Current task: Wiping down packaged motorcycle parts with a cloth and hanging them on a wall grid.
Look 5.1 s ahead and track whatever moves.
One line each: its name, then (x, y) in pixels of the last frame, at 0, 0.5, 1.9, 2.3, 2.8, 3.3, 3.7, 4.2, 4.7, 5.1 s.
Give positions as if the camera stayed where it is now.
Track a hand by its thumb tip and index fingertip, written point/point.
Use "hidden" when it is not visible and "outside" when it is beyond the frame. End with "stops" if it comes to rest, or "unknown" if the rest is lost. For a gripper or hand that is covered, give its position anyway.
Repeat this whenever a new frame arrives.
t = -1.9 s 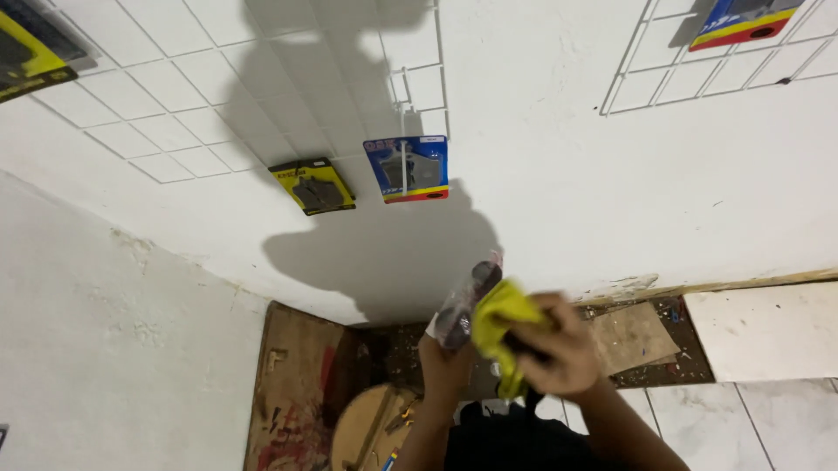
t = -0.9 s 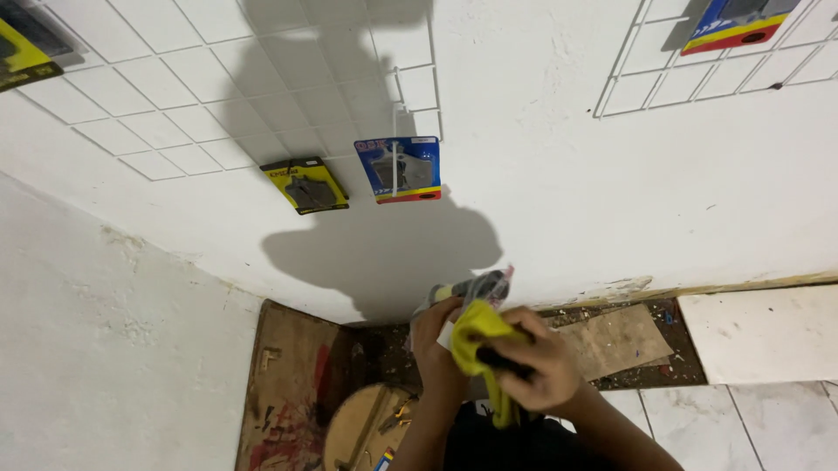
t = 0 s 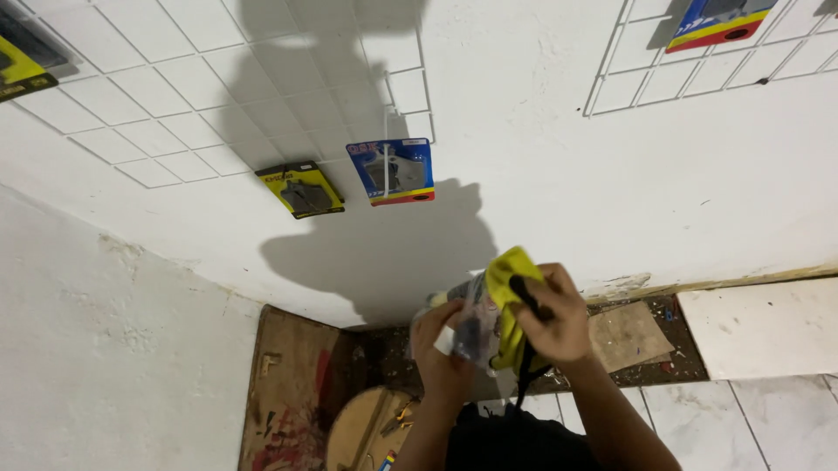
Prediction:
yellow cloth with black trim: (512, 298) (508, 303) (490, 338) (481, 335) (487, 322) (472, 313) (489, 306) (483, 320) (485, 325) (483, 328)
handlebar grips in clear plastic bag: (469, 318) (454, 306) (445, 318) (448, 323) (444, 298) (435, 274) (453, 285) (442, 277) stops
left hand: (480, 329)/(470, 313) (460, 333)/(461, 324) (441, 306)/(440, 283) (451, 319)/(448, 293) (433, 288)/(430, 271) (415, 298)/(452, 293) (450, 320)/(459, 307) (420, 300)/(438, 287) (415, 293)/(440, 278) (408, 290)/(428, 282)
right hand: (512, 303)/(513, 283) (511, 302)/(515, 281) (495, 336)/(494, 293) (483, 338)/(469, 330) (464, 359)/(474, 279) (477, 341)/(466, 313) (487, 326)/(483, 299) (481, 338)/(476, 322) (488, 353)/(471, 331) (480, 354)/(472, 334)

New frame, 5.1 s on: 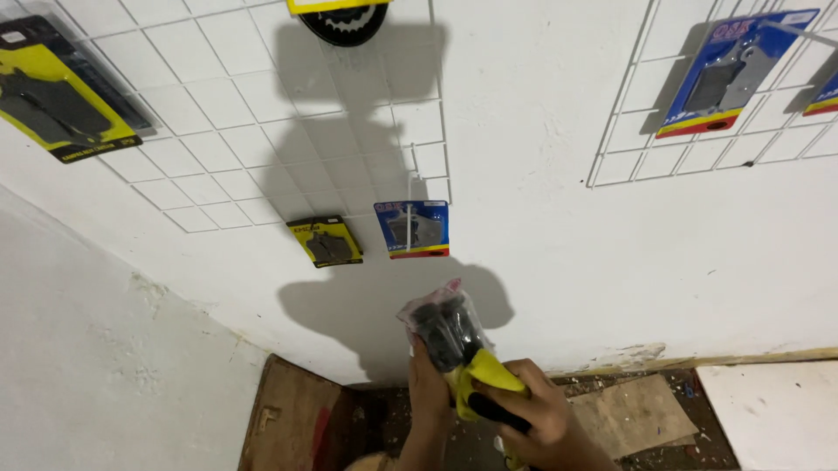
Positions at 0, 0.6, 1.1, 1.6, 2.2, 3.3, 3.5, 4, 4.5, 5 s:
yellow cloth with black trim: (486, 385) (497, 369) (500, 367) (528, 369) (514, 371) (502, 399) (525, 379) (536, 360) (533, 365) (539, 355)
handlebar grips in clear plastic bag: (445, 330) (467, 347) (466, 359) (451, 365) (469, 379) (443, 359) (476, 387) (503, 403) (487, 388) (472, 375)
left hand: (413, 344)/(433, 338) (449, 362)/(483, 369) (450, 364)/(483, 369) (458, 364)/(456, 340) (475, 388)/(470, 364) (446, 366)/(452, 349) (477, 394)/(474, 370) (511, 423)/(505, 374) (496, 400)/(490, 367) (482, 383)/(475, 358)
right hand: (483, 412)/(475, 390) (497, 384)/(493, 357) (498, 385)/(493, 355) (529, 379)/(518, 355) (510, 389)/(506, 356) (506, 428)/(493, 400) (527, 384)/(512, 368) (536, 357)/(522, 334) (541, 358)/(538, 319) (547, 342)/(538, 320)

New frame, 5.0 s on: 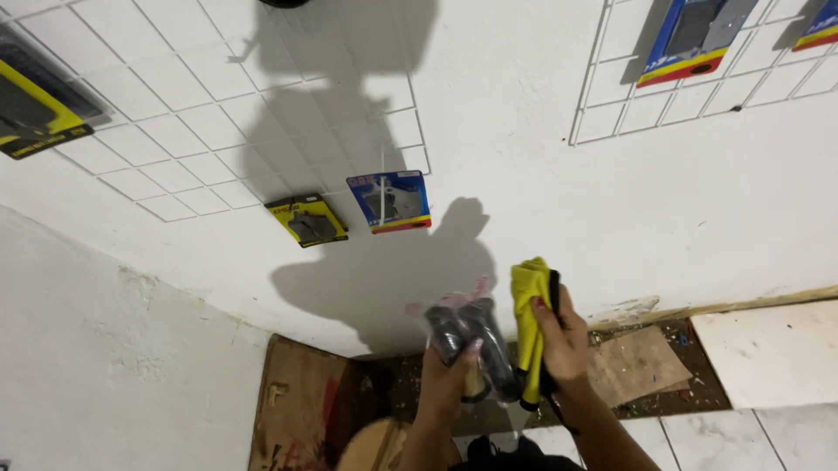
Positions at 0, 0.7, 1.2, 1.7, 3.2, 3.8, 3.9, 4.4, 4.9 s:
yellow cloth with black trim: (532, 321) (529, 341) (489, 380) (478, 349) (458, 400) (475, 372) (477, 360) (474, 350) (475, 349)
handlebar grips in clear plastic bag: (466, 343) (453, 353) (441, 327) (440, 329) (423, 319) (440, 316) (441, 307) (434, 308) (421, 314)
left hand: (475, 350)/(468, 325) (425, 331)/(436, 313) (427, 325)/(421, 308) (433, 330)/(438, 314) (418, 317)/(409, 302) (405, 323)/(444, 312) (433, 310)/(455, 309) (436, 325)/(440, 316) (426, 323)/(421, 308)
right hand: (539, 308)/(530, 286) (526, 348)/(522, 323) (481, 407)/(480, 378) (478, 365)/(478, 352) (446, 420)/(454, 402) (463, 391)/(472, 369) (480, 380)/(482, 354) (471, 366)/(471, 345) (474, 363)/(471, 341)

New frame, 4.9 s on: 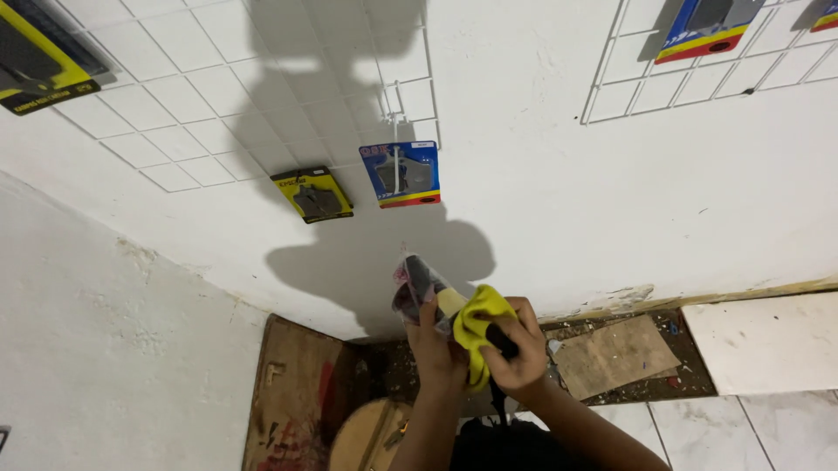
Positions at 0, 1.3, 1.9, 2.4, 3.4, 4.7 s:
yellow cloth with black trim: (482, 328) (487, 343) (523, 285) (515, 314) (509, 320) (585, 307)
handlebar grips in clear plastic bag: (426, 294) (444, 292) (460, 293) (463, 278) (447, 277) (500, 299)
left hand: (431, 304)/(426, 289) (438, 302)/(455, 297) (443, 286)/(465, 284) (452, 279)/(471, 278) (453, 295)/(450, 278) (486, 332)/(475, 285)
right hand: (481, 342)/(478, 321) (477, 359)/(484, 343) (516, 292)/(533, 292) (508, 337)/(513, 319) (501, 337)/(509, 325) (594, 289)/(593, 264)

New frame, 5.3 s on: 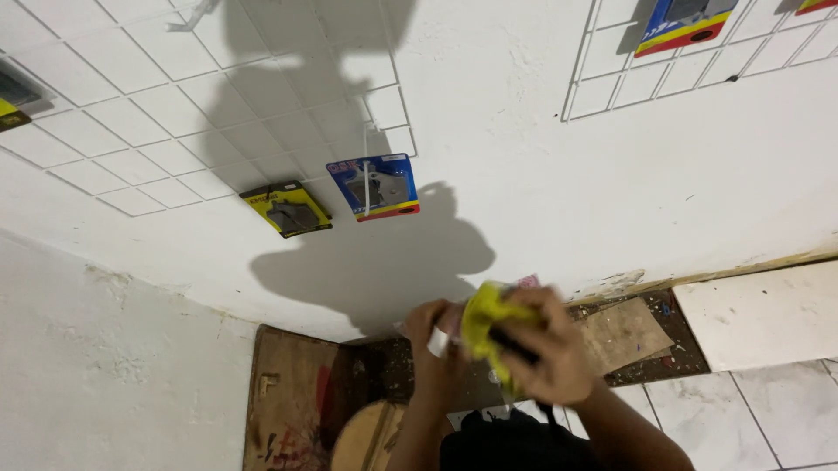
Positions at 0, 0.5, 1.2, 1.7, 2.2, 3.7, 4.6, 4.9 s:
yellow cloth with black trim: (495, 327) (506, 314) (524, 299) (526, 361) (502, 331) (477, 312) (346, 162) (352, 150)
handlebar grips in clear plastic bag: (458, 324) (468, 336) (471, 324) (448, 311) (462, 354) (436, 292) (269, 140) (282, 127)
left hand: (477, 331)/(454, 305) (477, 338)/(478, 311) (474, 348)/(459, 317) (459, 332)/(445, 307) (496, 356)/(477, 329) (419, 308)/(417, 280) (54, 20)/(131, 88) (103, 2)/(170, 52)
right hand: (491, 344)/(485, 324) (508, 321)/(506, 292) (530, 301)/(529, 272) (526, 358)/(500, 310) (502, 361)/(494, 338) (461, 293)/(453, 284) (242, 5)/(273, 63) outside/(283, 53)

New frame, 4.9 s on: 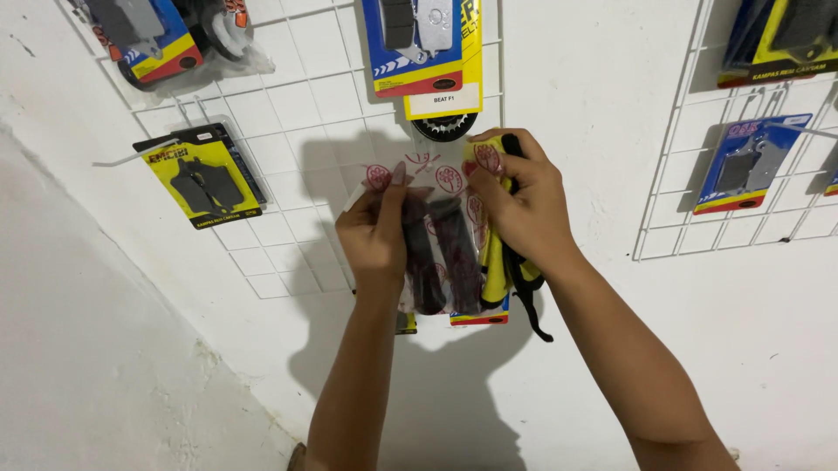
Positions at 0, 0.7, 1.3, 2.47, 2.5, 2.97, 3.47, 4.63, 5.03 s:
yellow cloth with black trim: (500, 243) (481, 227) (586, 339) (653, 457) (652, 458) (639, 457) (580, 407) (597, 451) (553, 462)
handlebar grips in clear plastic bag: (436, 241) (437, 219) stops
yellow and black brake pad package: (202, 179) (202, 179) (202, 179) (164, 215) (156, 216) (295, 322) (528, 414) hidden hidden
left hand: (409, 169)/(419, 191) (413, 163)/(416, 173) (196, 246)/(235, 232) (196, 251)/(193, 232) (193, 252)/(188, 232) (306, 351)/(302, 319) (531, 463)/(535, 448) unknown
right hand: (470, 171)/(474, 194) (461, 168)/(471, 184) (595, 294)/(580, 309) (665, 441)/(652, 449) (665, 439)/(651, 447) (641, 434)/(620, 423) (572, 421)/(573, 387) outside/(582, 446) outside/(541, 464)

